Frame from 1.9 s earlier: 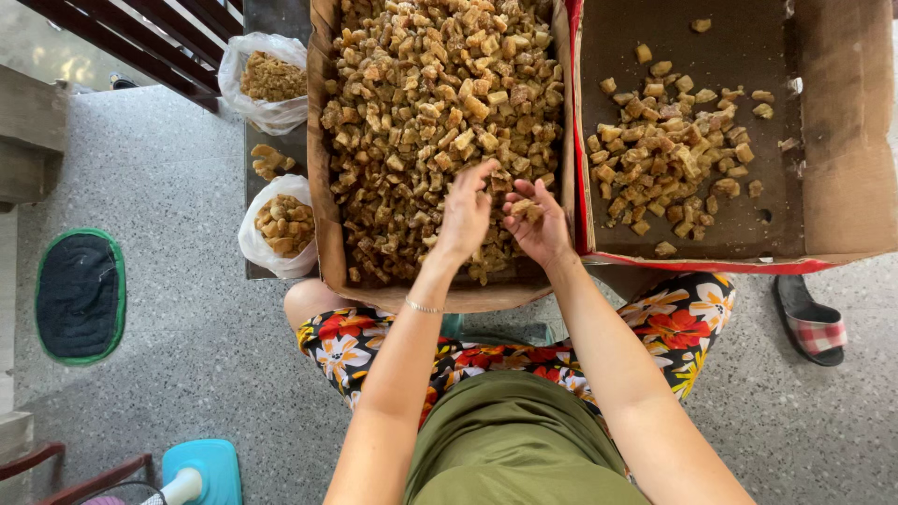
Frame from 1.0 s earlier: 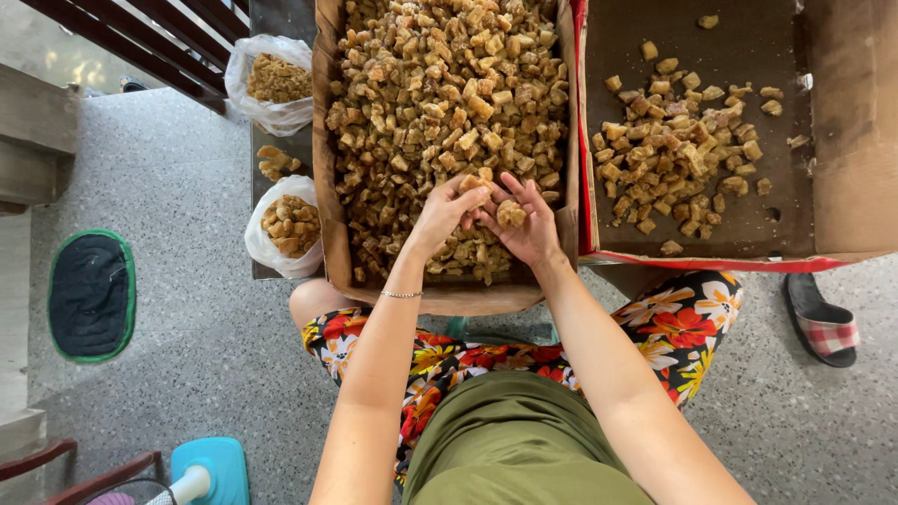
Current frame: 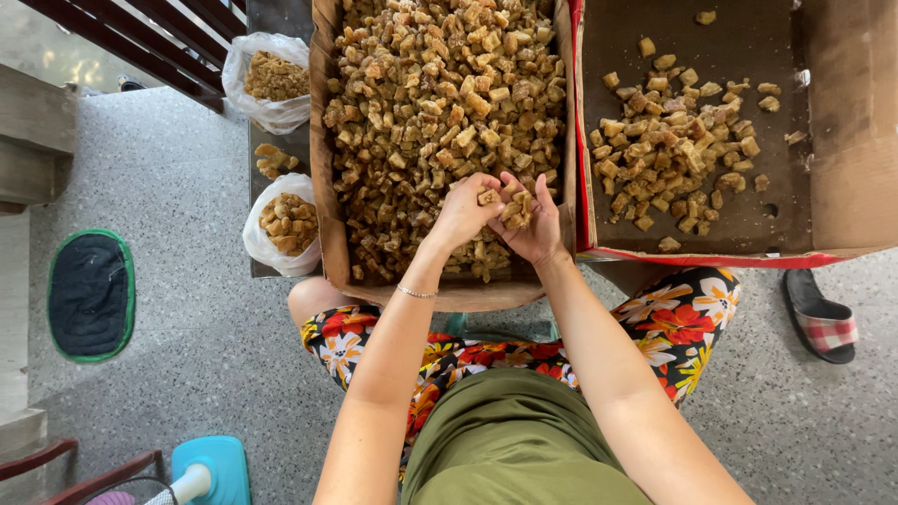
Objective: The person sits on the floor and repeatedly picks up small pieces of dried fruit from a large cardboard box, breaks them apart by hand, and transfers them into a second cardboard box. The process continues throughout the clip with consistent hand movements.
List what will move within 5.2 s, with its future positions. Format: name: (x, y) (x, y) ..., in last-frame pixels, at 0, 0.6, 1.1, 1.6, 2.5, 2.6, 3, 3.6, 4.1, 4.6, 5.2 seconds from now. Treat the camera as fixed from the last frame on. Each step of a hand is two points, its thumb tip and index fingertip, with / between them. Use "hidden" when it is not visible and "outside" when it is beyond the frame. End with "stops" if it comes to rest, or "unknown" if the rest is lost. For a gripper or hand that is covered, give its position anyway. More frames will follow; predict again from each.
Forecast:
left hand: (502, 206)/(495, 186) (487, 207)/(497, 177) (494, 207)/(499, 177) (484, 181)/(482, 175) (492, 194)/(499, 184) (513, 202)/(520, 190) (449, 153)/(450, 131) (472, 176)/(463, 156) (457, 177)/(467, 175) (504, 190)/(503, 178) (460, 200)/(458, 186)
right hand: (546, 176)/(504, 173) (525, 189)/(499, 169) (527, 188)/(501, 176) (511, 194)/(494, 189) (524, 193)/(506, 189) (525, 192)/(511, 188) (517, 195)/(512, 186) (541, 182)/(522, 176) (542, 179)/(518, 172) (548, 178)/(511, 172) (556, 175)/(531, 166)

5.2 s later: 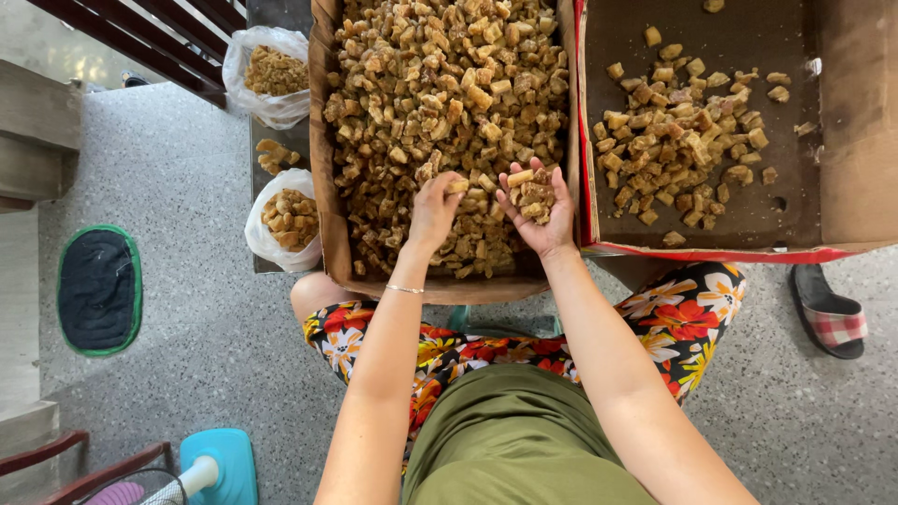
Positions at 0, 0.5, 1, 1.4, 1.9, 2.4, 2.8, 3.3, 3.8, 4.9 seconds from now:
handful of dried fruit pieces: (532, 196) (518, 195) (524, 196) (528, 194) (536, 190) (733, 139) hidden hidden hidden hidden
handful of dried fruit pieces: hidden hidden hidden hidden hidden hidden hidden hidden (485, 195) (521, 195)
golden dried fruit chunk: (457, 185) (487, 172) hidden hidden hidden hidden hidden hidden hidden hidden
left hand: (461, 193)/(459, 179) (492, 182)/(498, 170) (515, 195)/(508, 169) (504, 190)/(506, 171) (496, 238)/(466, 189) (497, 238)/(466, 190) (511, 233)/(498, 181) (484, 217)/(478, 181) (487, 189)/(486, 171) (502, 176)/(514, 160)
right hand: (559, 166)/(533, 158) (554, 156)/(510, 149) (556, 156)/(511, 149) (550, 164)/(518, 155) (577, 158)/(534, 148) (799, 90)/(802, 87) (646, 124)/(638, 116) (546, 175)/(534, 167) (549, 163)/(518, 151) (547, 157)/(508, 162)

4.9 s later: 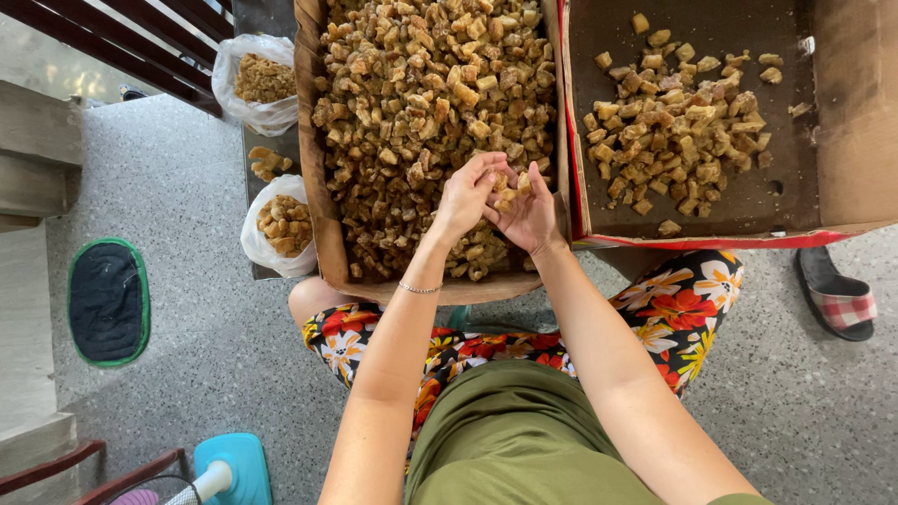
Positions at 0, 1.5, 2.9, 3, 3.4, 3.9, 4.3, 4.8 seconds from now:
handful of dried fruit pieces: (511, 192) (525, 191) (502, 208) (504, 206) (515, 196) (503, 207) (504, 203) (521, 193)
left hand: (491, 174)/(503, 157) (457, 189)/(447, 167) (492, 178)/(486, 167) (494, 176)/(492, 168) (476, 166)/(484, 157) (494, 177)/(488, 158) (482, 170)/(484, 159) (503, 189)/(506, 153)
right hand: (535, 153)/(496, 159) (542, 164)/(525, 155) (505, 170)/(488, 171) (507, 171)/(495, 175) (532, 165)/(519, 177) (510, 174)/(498, 176) (519, 175)/(508, 174) (537, 170)/(520, 162)

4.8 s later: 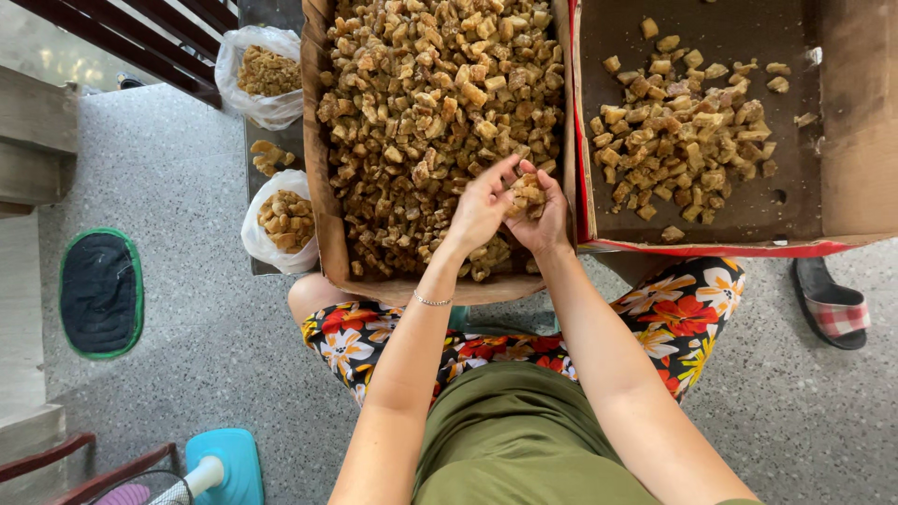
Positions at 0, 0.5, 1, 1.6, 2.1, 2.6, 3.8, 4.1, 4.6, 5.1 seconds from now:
handful of dried fruit pieces: (526, 195) (621, 137) hidden hidden hidden hidden hidden hidden hidden hidden
handful of dried fruit pieces: hidden hidden hidden hidden hidden hidden (510, 182) (507, 181) (516, 184) (531, 195)
golden dried fruit chunk: hidden hidden hidden hidden (480, 205) (364, 193) hidden hidden hidden hidden
left hand: (509, 190)/(513, 154) (481, 213)/(473, 194) (482, 201)/(482, 196) (503, 220)/(491, 213) (483, 214)/(468, 189) (377, 198)/(366, 188) (498, 187)/(492, 171) (497, 188)/(494, 174) (488, 188)/(503, 184) (429, 176)/(421, 160)
right hand: (542, 172)/(525, 164) (647, 109)/(633, 107) (615, 133)/(629, 111) (534, 203)/(535, 187) (512, 224)/(519, 184) (499, 212)/(492, 191) (537, 171)/(517, 171) (518, 184)/(506, 175) (533, 176)/(522, 164) (550, 166)/(530, 175)

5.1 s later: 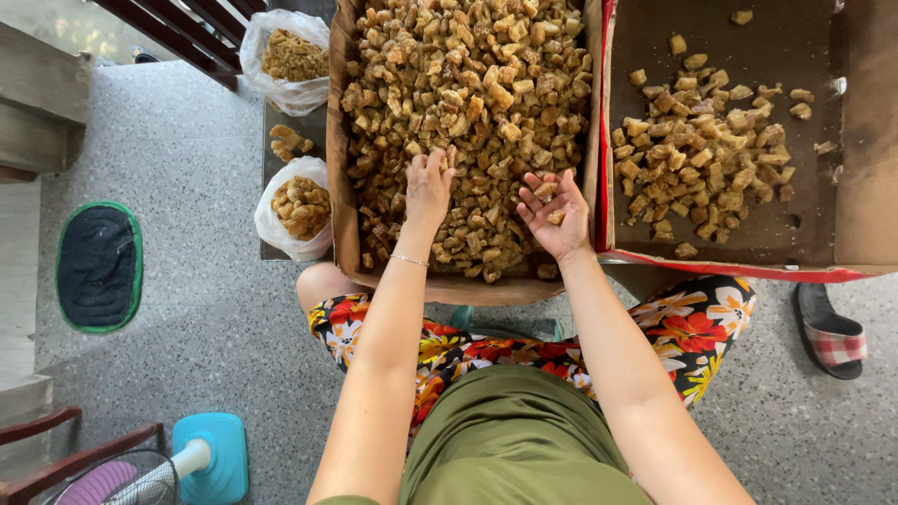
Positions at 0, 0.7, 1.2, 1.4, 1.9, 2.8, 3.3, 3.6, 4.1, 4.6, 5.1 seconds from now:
handful of dried fruit pieces: (550, 201) (527, 208) (523, 213) (524, 211) (548, 210) (535, 207) (536, 206) (540, 200) (549, 201) (545, 198) (541, 198)
left hand: (450, 173)/(443, 156) (505, 185)/(514, 183) (514, 206)/(515, 190) (497, 184)/(505, 174) (463, 145)/(467, 124) (501, 179)/(513, 178) (522, 173)/(526, 175) (510, 179)/(515, 159) (480, 178)/(481, 153) (485, 210)/(481, 174) (467, 167)/(475, 159)
right hand: (572, 173)/(551, 181) (535, 182)/(518, 182) (521, 191)/(513, 192) (525, 197)/(512, 187) (562, 177)/(547, 177) (562, 179)/(539, 170) (564, 174)/(528, 169) (573, 172)/(533, 166) (562, 174)/(550, 159) (567, 183)/(546, 156) (569, 174)/(538, 158)

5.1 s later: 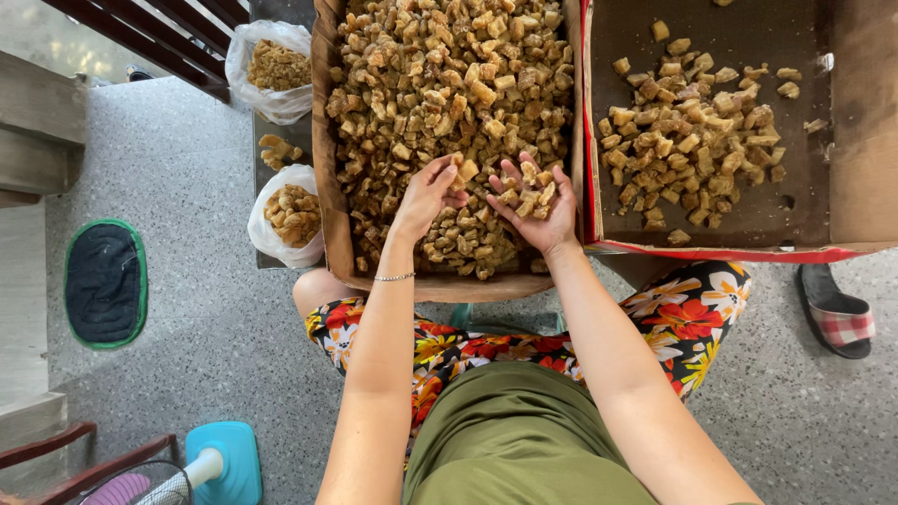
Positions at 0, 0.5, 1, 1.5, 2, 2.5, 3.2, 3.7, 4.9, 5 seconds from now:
handful of dried fruit pieces: (529, 192) (527, 191) (526, 193) (526, 196) (680, 134) hidden hidden hidden hidden hidden
handful of dried fruit pieces: hidden hidden hidden hidden hidden hidden (461, 196) (517, 198) (509, 202) (504, 203)
left hand: (452, 166)/(461, 157) (504, 175)/(512, 152) (505, 166)/(507, 138) (470, 203)/(459, 170) (496, 235)/(466, 195) (502, 226)/(466, 185) (473, 201)/(462, 180) (480, 178)/(480, 157) (481, 191)/(479, 191) (478, 186)/(485, 190)
right hand: (555, 167)/(524, 153) (554, 167)/(522, 158) (553, 167)/(516, 157) (549, 168)/(523, 161) (735, 110)/(694, 111) (731, 97)/(749, 84) (541, 181)/(529, 172) (548, 168)/(512, 162) (522, 179)/(508, 171) (514, 187)/(503, 177)

